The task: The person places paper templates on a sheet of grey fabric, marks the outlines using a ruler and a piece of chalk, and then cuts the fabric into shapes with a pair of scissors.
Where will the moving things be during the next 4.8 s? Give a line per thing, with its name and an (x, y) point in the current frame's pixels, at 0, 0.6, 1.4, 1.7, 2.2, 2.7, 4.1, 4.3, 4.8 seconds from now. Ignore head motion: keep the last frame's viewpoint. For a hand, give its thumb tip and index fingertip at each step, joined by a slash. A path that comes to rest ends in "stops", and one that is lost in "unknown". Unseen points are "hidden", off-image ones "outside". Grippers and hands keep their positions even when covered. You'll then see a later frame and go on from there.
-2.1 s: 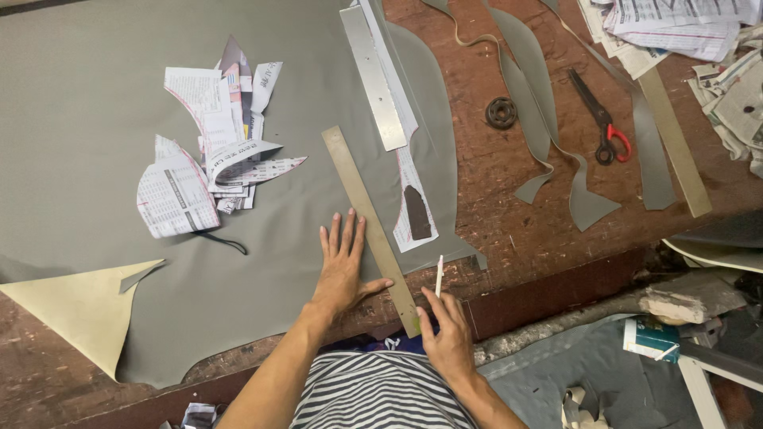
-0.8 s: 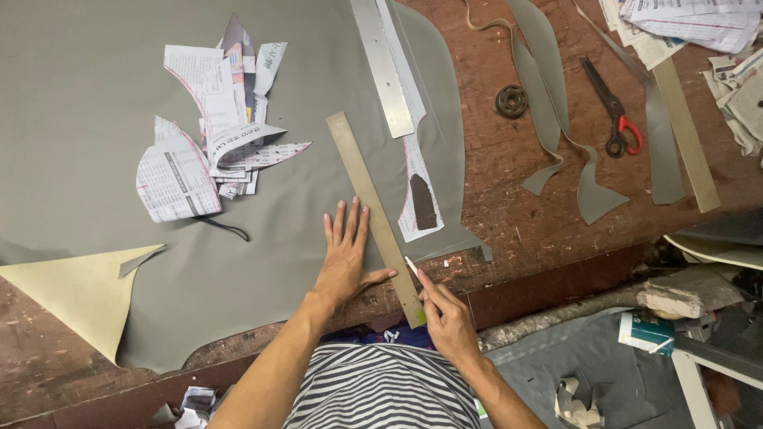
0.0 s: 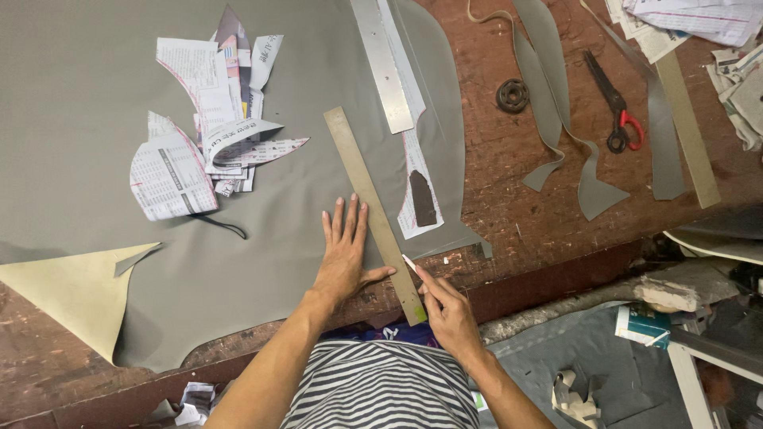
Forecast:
long tan ruler with a green tip: (374, 216) (374, 217) (413, 205) (531, 126) (539, 94) (526, 76) stops
white chalk pencil: (415, 268) (398, 227) (483, 263) (580, 179) (610, 126) (486, 108) stops
scissors with red and black handles: (616, 102) (616, 102) (616, 102) (616, 102) (616, 102) (616, 102) (559, 208) (547, 209) (544, 211)
left hand: (395, 275)/(361, 204) (395, 276)/(362, 205) (353, 277)/(345, 257) (365, 275)/(365, 261) (445, 274)/(424, 246) (446, 310)/(450, 313) (485, 241)/(488, 237) (497, 236)/(500, 232) (495, 239)/(499, 235)
right hand: (425, 293)/(418, 267) (409, 246)/(402, 226) (459, 297)/(471, 272) (532, 209)/(562, 178) (563, 166)/(588, 130) (642, 105)/(659, 81) (615, 226)/(592, 214) (603, 222)/(580, 211) (597, 225)/(572, 214)

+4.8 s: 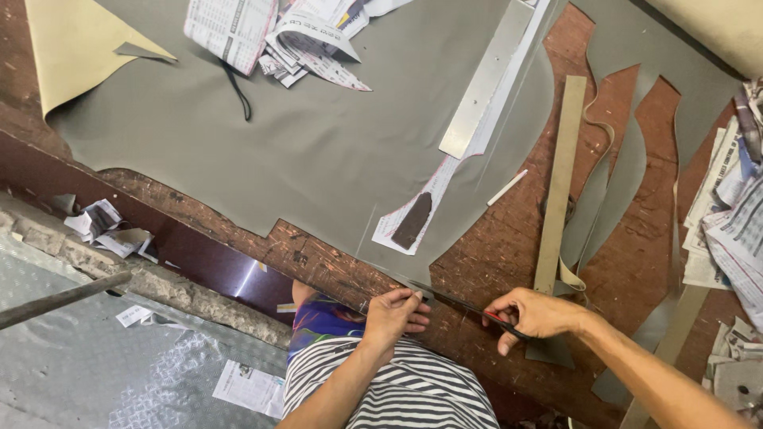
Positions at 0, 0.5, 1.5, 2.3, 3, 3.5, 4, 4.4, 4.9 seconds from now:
scissors with red and black handles: (473, 309) (472, 309) (457, 305) (422, 290) (418, 290) (402, 325) (348, 292) (342, 285) (338, 285)
left hand: (419, 293)/(424, 295) (418, 293)/(423, 295) (421, 298)/(424, 300) (421, 302)/(424, 305) (420, 304)/(424, 310) (345, 256)/(342, 254) (328, 230)/(319, 220) (325, 230)/(317, 219) (321, 228)/(315, 218)
right hand: (500, 355)/(491, 331) (496, 355)/(486, 325) (481, 350)/(476, 323) (451, 335)/(449, 313) (435, 335)/(438, 314) (394, 365)/(402, 350) (314, 329)/(325, 316) (301, 313)/(318, 305) (297, 312)/(313, 310)

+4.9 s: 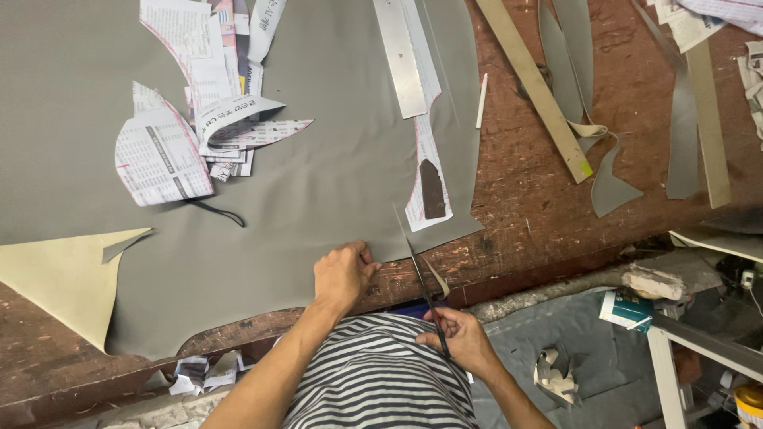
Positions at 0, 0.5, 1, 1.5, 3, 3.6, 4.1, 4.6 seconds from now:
scissors with red and black handles: (426, 292) (419, 276) (415, 267) (479, 300) (467, 278) (465, 268) (462, 253) (458, 243)
left hand: (379, 266)/(366, 263) (378, 265)/(365, 261) (377, 264)/(364, 262) (415, 230)/(410, 211) (427, 229)/(439, 193) (427, 230)/(439, 194) (426, 231)/(439, 192) (425, 233)/(434, 183)
right hand: (417, 340)/(425, 326) (409, 324)/(417, 310) (404, 312)/(412, 298) (477, 351)/(477, 334) (456, 321)/(461, 305) (453, 308)/(459, 290) (448, 291)/(453, 278) (444, 280)/(451, 269)

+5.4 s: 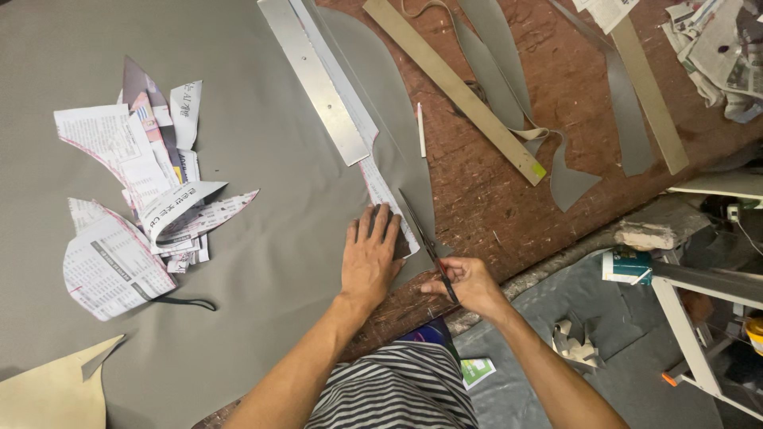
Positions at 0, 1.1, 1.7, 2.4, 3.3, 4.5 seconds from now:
scissors with red and black handles: (429, 247) (423, 228) (419, 222) (400, 209) (376, 196) (366, 183)
left hand: (400, 265)/(395, 214) (403, 252)/(390, 203) (371, 182)/(375, 126) (367, 182)/(374, 126) (368, 182)/(372, 123) (358, 178)/(369, 124)
right hand: (424, 288)/(426, 274) (417, 270)/(426, 259) (412, 262)/(420, 253) (387, 249)/(396, 248) (349, 230)/(353, 232) (341, 209)/(339, 215)

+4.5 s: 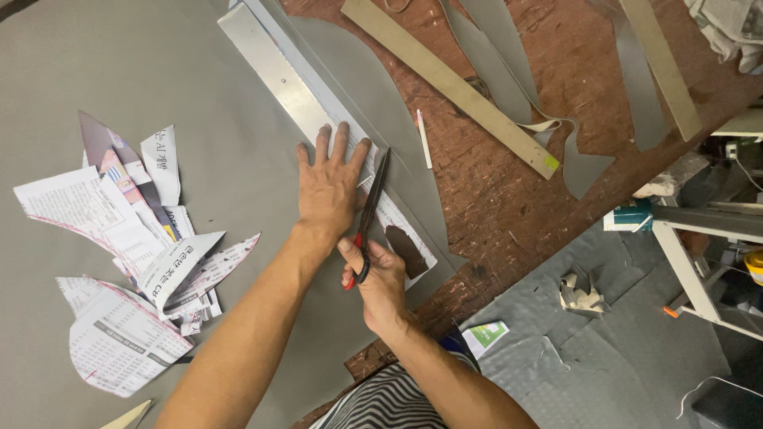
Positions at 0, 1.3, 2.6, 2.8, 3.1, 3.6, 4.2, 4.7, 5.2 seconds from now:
scissors with red and black handles: (368, 210) (419, 187) (405, 153) (398, 143) (393, 137) (376, 119) (352, 95) (349, 91) (343, 80)
left hand: (359, 200)/(365, 140) (380, 177)/(354, 129) (381, 173)/(350, 122) (380, 172)/(348, 120) (380, 169)/(349, 119) (378, 170)/(347, 120) (380, 170)/(348, 122) (379, 168)/(346, 118) (379, 166)/(341, 117)
right hand: (344, 245)/(343, 247) (426, 238)/(428, 225) (412, 208)/(417, 190) (404, 198)/(408, 180) (400, 192)/(405, 175) (385, 174)/(389, 158) (359, 148)/(366, 135) (355, 143)/(362, 132) (348, 132)/(355, 120)

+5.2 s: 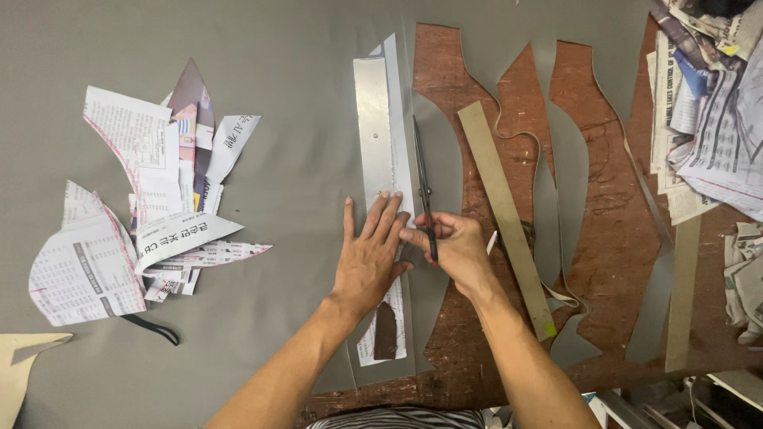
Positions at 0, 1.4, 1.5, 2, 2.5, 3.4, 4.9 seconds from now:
scissors with red and black handles: (424, 191) (421, 141) (423, 139) (423, 120) (421, 100) (438, 332) hidden
left hand: (408, 269)/(404, 214) (410, 268)/(403, 211) (410, 267)/(404, 210) (410, 267)/(405, 209) (410, 267)/(405, 210) (406, 257)/(402, 204) (377, 49)/(396, 36)
right hand: (405, 234)/(413, 223) (399, 184)/(409, 179) (400, 182)/(410, 177) (401, 164)/(413, 162) (397, 142)/(411, 144) (432, 370)/(436, 356) (359, 188)/(404, 168)

